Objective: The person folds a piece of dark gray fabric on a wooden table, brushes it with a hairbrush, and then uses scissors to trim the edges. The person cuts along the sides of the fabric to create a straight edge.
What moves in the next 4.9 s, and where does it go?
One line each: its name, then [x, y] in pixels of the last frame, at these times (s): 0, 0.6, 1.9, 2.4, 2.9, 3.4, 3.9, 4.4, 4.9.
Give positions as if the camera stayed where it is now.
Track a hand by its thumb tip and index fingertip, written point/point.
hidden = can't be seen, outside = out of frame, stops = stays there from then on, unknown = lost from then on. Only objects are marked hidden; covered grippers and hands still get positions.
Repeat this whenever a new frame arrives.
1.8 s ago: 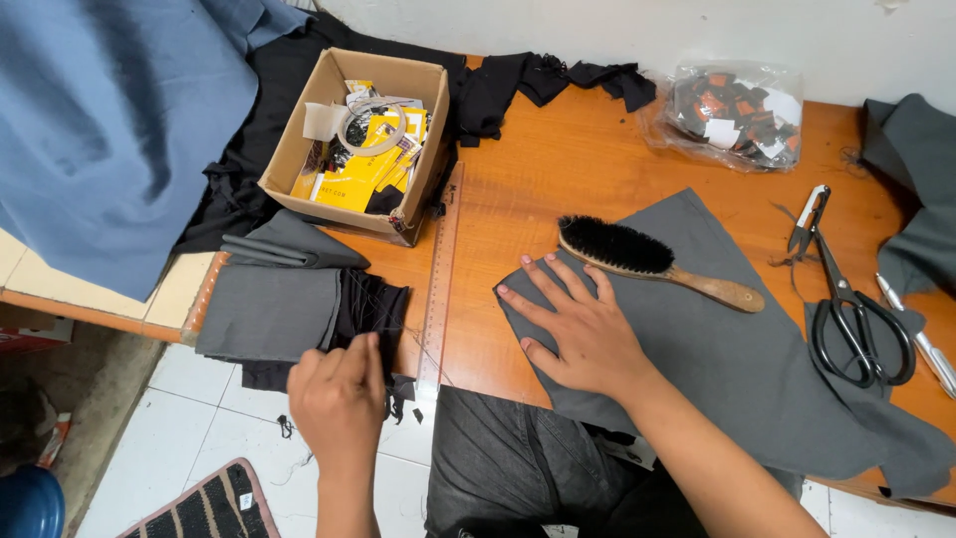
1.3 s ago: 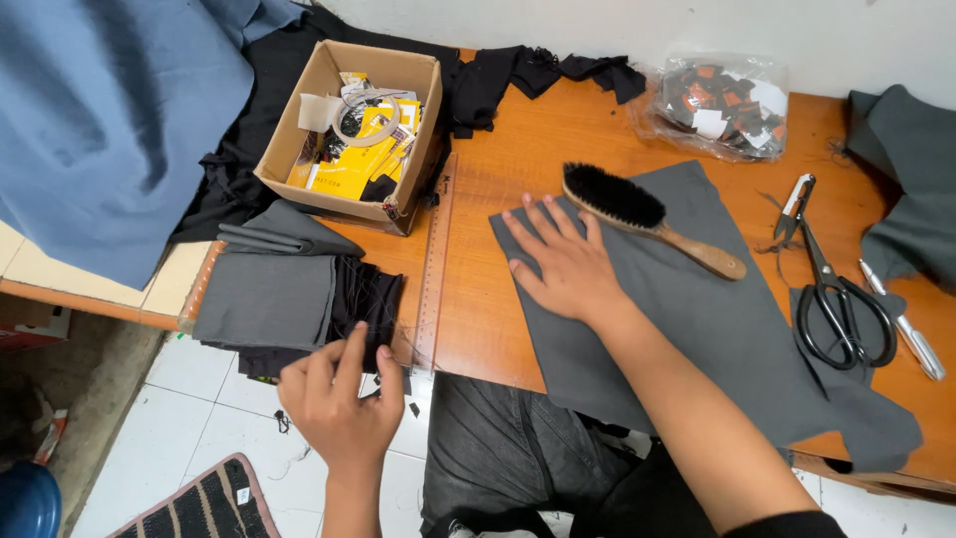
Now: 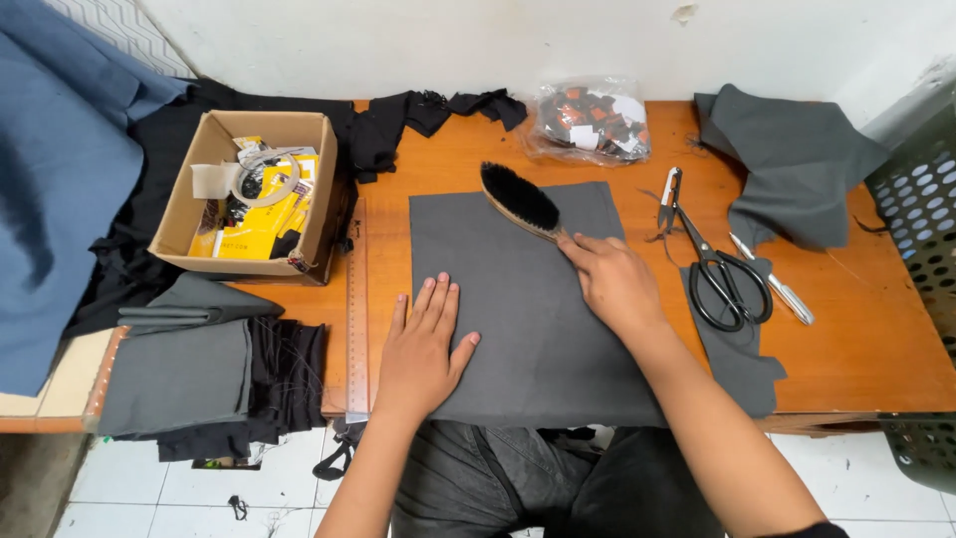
square dark gray fabric piece: [526, 302] [499, 304] [483, 304] [491, 313] [490, 308] [492, 304] [490, 303] [496, 312] [496, 314]
wooden brush with black bristles: [545, 221] [631, 215] [634, 222] stops
large black-handled scissors: [714, 269] [714, 269] [714, 269] [714, 269] [714, 269] [714, 269] [714, 269] [713, 266] [757, 285]
left hand: [475, 333]/[455, 288] [448, 341]/[415, 296] [558, 442]/[557, 446] [396, 429]/[409, 448] [464, 428]/[447, 413] [432, 445]/[448, 457] [581, 458]/[580, 433] [589, 441]/[597, 465] [594, 431]/[599, 449]
right hand: [582, 261]/[563, 247] [613, 299]/[614, 270] [621, 432]/[612, 438] [627, 443]/[615, 444] [625, 441]/[615, 445] [626, 444]/[618, 449] [764, 390]/[761, 370] [729, 300]/[734, 273] [753, 284]/[750, 252]

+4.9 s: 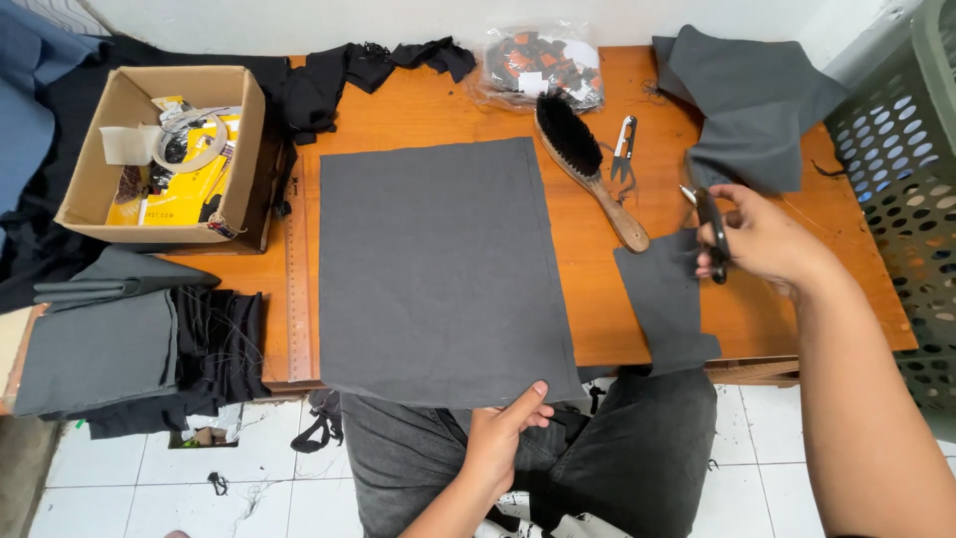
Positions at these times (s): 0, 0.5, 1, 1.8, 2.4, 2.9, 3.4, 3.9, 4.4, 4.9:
large black-handled scissors: [711, 232] [722, 323] [780, 312] [606, 479] [598, 478] [593, 470] [593, 474] stops
narrow gray fabric scrap: [665, 299] [667, 299] [712, 267] stops
left hand: [542, 384]/[548, 402] [537, 386]/[545, 401] [547, 390]/[548, 392] [567, 397]/[572, 406] [568, 405]/[571, 407] [569, 407]/[571, 408] [568, 406]/[571, 412] stops
right hand: [702, 228]/[702, 196] [688, 370]/[730, 291] [752, 344]/[769, 296] [583, 471]/[595, 516] [606, 506]/[569, 471] [587, 480]/[567, 472] [589, 487]/[570, 459] [587, 485]/[567, 465] [589, 488]/[568, 472] [587, 487]/[567, 473]

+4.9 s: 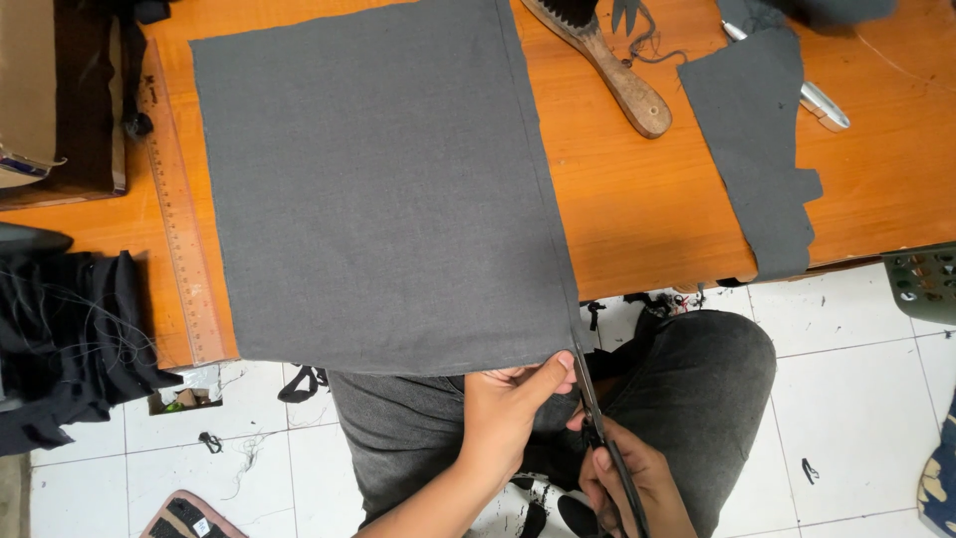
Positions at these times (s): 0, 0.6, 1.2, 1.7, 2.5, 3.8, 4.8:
left hand: [568, 358]/[570, 365] [570, 356]/[570, 359] [571, 358]/[571, 360] [567, 357]/[570, 359] [571, 360]/[569, 371] [569, 361]/[567, 373] [570, 360]/[566, 387]

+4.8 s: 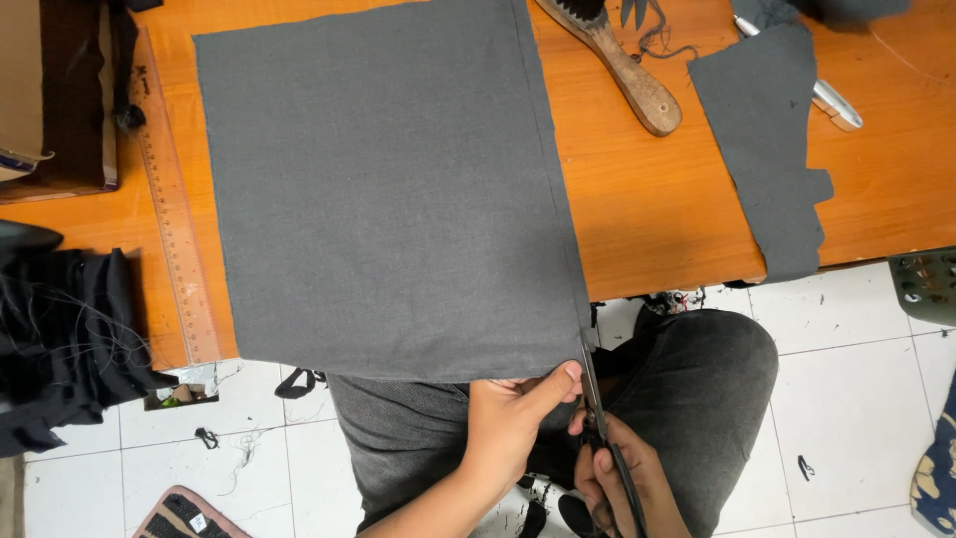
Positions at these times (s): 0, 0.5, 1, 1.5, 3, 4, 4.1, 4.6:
right hand: [594, 441]/[567, 435] [601, 442]/[569, 436] [601, 443]/[569, 437] [604, 449]/[570, 439] [609, 453]/[569, 432] [617, 451]/[570, 431] [587, 434]/[572, 428] [586, 429]/[579, 426]

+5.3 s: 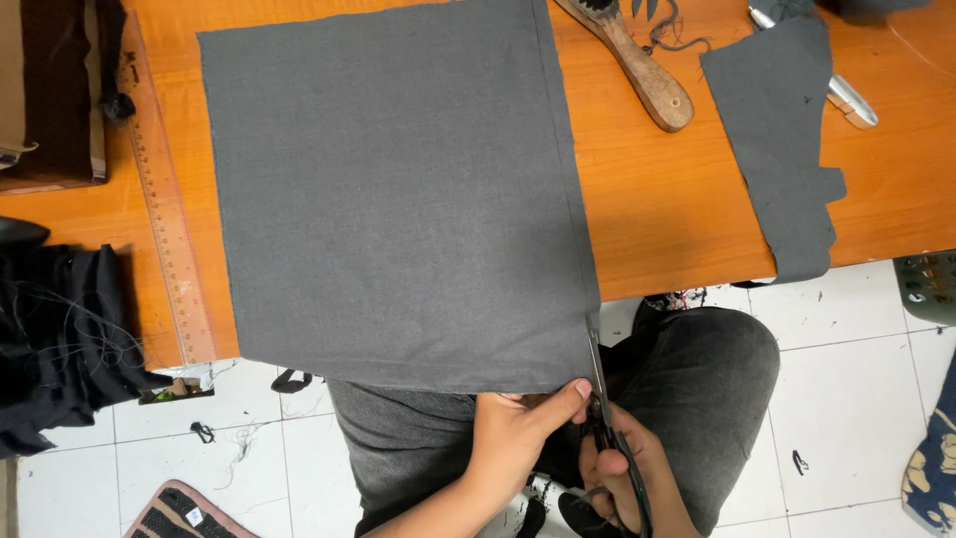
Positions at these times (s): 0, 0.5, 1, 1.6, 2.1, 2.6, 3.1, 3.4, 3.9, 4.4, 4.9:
left hand: [584, 380]/[575, 412] [586, 383]/[577, 416] [588, 388]/[576, 415] [590, 393]/[575, 404] [592, 395]/[577, 414] [593, 399]/[587, 405] stops
right hand: [579, 431]/[574, 423] [601, 440]/[574, 427] [598, 442]/[572, 415] [613, 442]/[572, 430] [626, 450]/[576, 440] [634, 451]/[565, 430] [622, 443]/[568, 409] [625, 445]/[568, 412] [615, 442]/[567, 412] [614, 440]/[567, 422] [623, 441]/[567, 423]

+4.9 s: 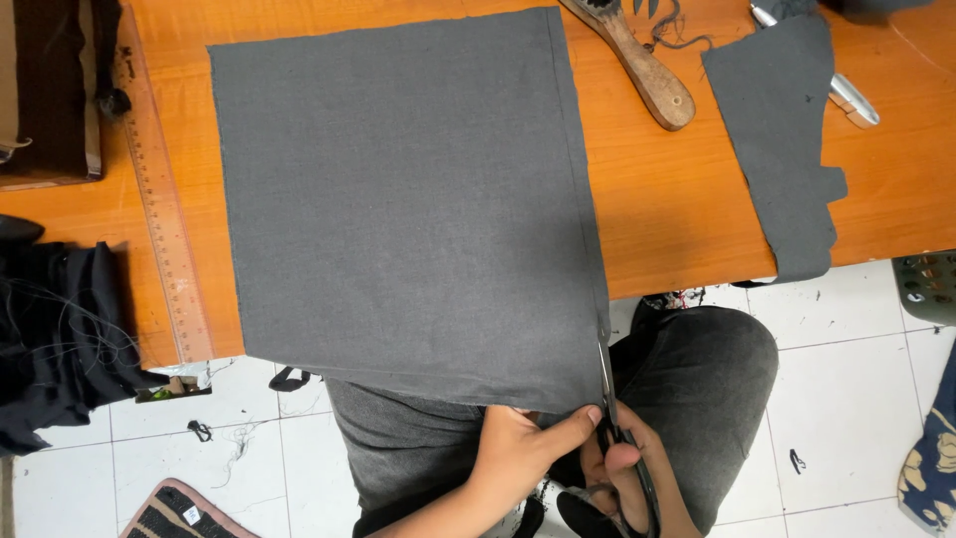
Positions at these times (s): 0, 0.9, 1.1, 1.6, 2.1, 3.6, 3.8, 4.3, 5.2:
left hand: [596, 407]/[588, 413] [595, 412]/[583, 422] [595, 414]/[587, 425] [596, 416]/[586, 422] [599, 420]/[593, 426] [588, 400]/[564, 367] [589, 404]/[569, 376] stops
right hand: [625, 442]/[568, 424] [627, 444]/[578, 401] [633, 445]/[572, 424] [637, 450]/[576, 400] [635, 447]/[582, 392] [635, 442]/[569, 425] [630, 446]/[568, 423] [628, 440]/[569, 397] [628, 438]/[576, 384]

